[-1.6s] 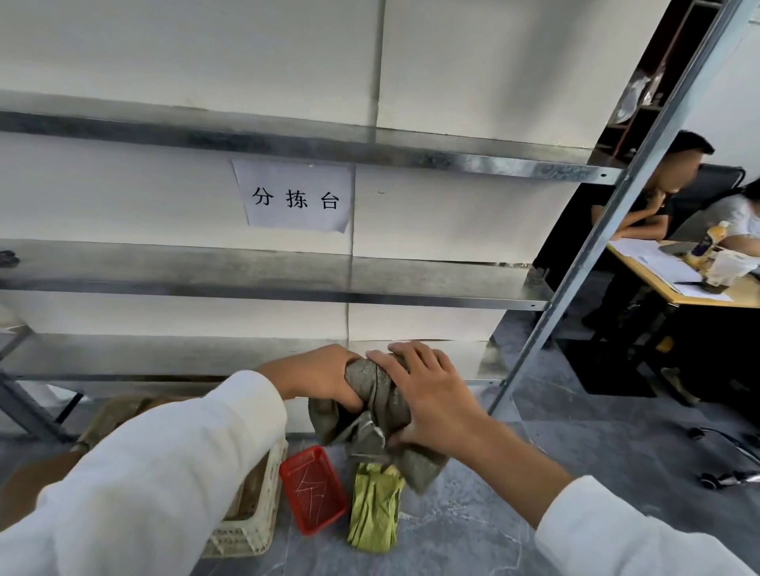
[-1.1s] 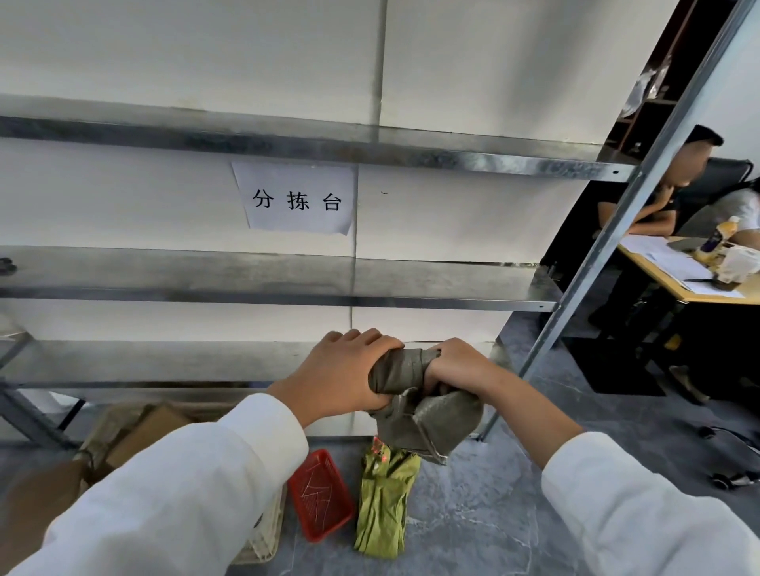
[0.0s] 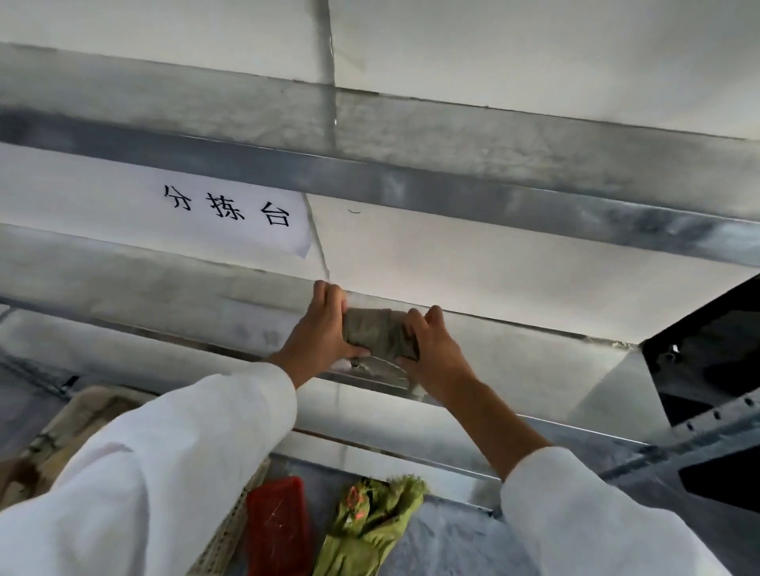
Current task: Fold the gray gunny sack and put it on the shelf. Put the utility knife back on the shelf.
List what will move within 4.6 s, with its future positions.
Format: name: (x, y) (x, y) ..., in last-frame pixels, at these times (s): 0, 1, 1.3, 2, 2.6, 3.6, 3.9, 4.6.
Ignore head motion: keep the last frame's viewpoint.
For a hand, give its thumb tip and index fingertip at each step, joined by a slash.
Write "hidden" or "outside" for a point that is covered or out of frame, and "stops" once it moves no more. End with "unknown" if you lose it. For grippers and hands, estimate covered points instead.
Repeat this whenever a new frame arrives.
gray gunny sack: (378, 338) (372, 316) (378, 311) stops
green woven sack: (368, 526) (368, 526) (368, 526) (368, 526) (371, 527) (366, 573) (353, 562) (400, 424)
left hand: (370, 359)/(344, 313) (343, 335)/(337, 305) (317, 377)/(314, 337) outside/(298, 541) outside/(339, 535) outside/(329, 553) outside/(328, 543) outside/(406, 483)
right hand: (398, 357)/(405, 326) (373, 347)/(382, 309) (359, 398)/(373, 348) outside/(347, 567) outside/(362, 539) outside/(345, 564) outside (444, 530)/(451, 464)

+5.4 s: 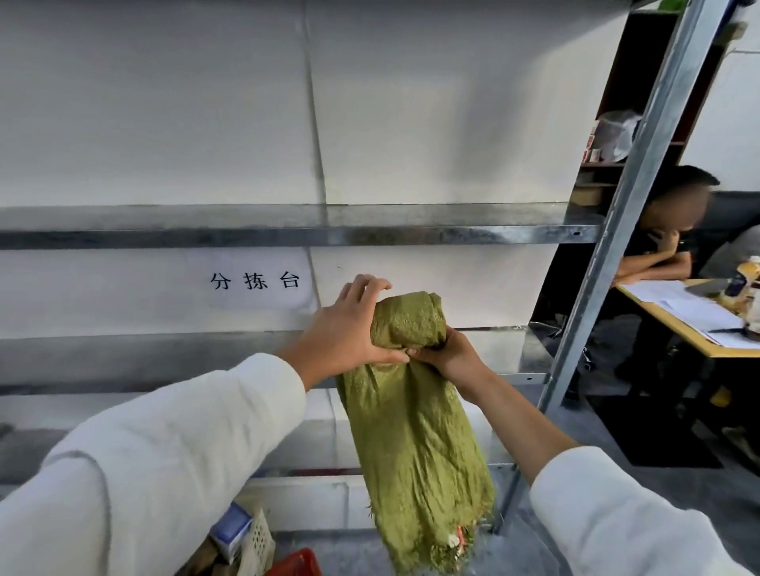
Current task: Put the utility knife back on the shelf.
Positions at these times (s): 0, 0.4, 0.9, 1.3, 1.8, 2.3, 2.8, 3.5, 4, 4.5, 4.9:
green woven sack: (413, 428) (375, 411) (383, 388) (392, 382) (421, 397) (410, 367) (442, 349) (449, 346) (466, 346) (448, 341) (448, 341)
left hand: (410, 361)/(389, 288) (373, 384)/(391, 284) (342, 339)/(361, 303) (371, 341)/(359, 279) (367, 359)/(394, 299) (373, 334)/(385, 341) (421, 338)/(400, 336) (419, 346)/(417, 338) (392, 309)/(389, 306) (322, 389)/(305, 357) (131, 496)/(113, 448)
right hand: (406, 350)/(410, 334) (399, 315)/(392, 330) (366, 369)/(406, 294) (397, 336)/(408, 318) (427, 324)/(423, 340) (445, 374)/(446, 328) (459, 336)/(472, 338) (436, 332)/(431, 359) (418, 315)/(417, 311) (344, 367)/(358, 330) (200, 468)/(227, 411)

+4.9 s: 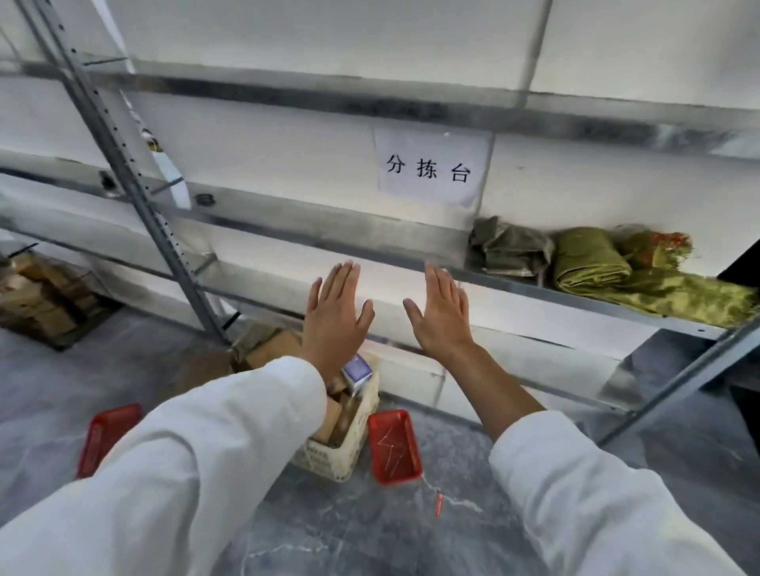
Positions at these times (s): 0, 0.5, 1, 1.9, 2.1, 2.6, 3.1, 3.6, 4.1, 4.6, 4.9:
lime green utility knife: hidden hidden hidden (146, 542) (146, 542) (146, 542) (146, 542) (160, 533) (161, 483) (111, 405) (59, 331)
left hand: (366, 299)/(354, 263) (203, 372)/(196, 329) (104, 436)/(98, 389) outside/(4, 381) (22, 434)/(44, 402) (136, 482)/(146, 460) (174, 528)/(172, 519) (187, 528)/(180, 525) (196, 471)/(194, 470) (159, 396)/(169, 395) (125, 331)/(136, 309)
right hand: (408, 297)/(430, 263) (258, 379)/(284, 339) (182, 453)/(213, 400) (44, 426)/(76, 386) (86, 439)/(114, 404) (161, 478)/(178, 454) (186, 525)/(201, 502) (183, 530)/(193, 525) (195, 472)/(196, 475) (168, 407)/(169, 410) (152, 339)/(152, 344)

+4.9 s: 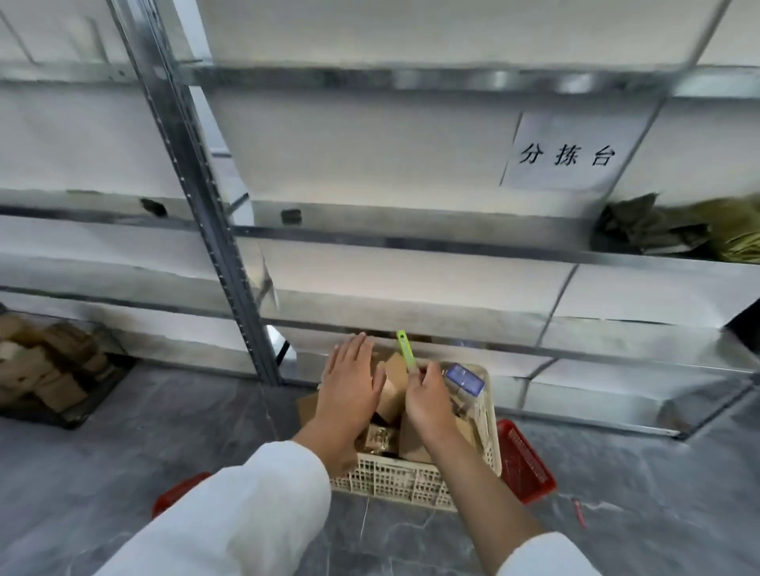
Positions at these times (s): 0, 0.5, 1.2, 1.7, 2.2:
lime green utility knife: (408, 357) (527, 233) (460, 153) (477, 165) (472, 186)
left hand: (379, 358)/(370, 331) (455, 251)/(439, 208) (421, 179)/(415, 153) (433, 178)/(429, 159) (432, 188)/(424, 181)
right hand: (415, 363)/(412, 369) (493, 266)/(488, 275) (461, 187)/(460, 195) (468, 201)/(471, 205) (462, 220)/(464, 221)

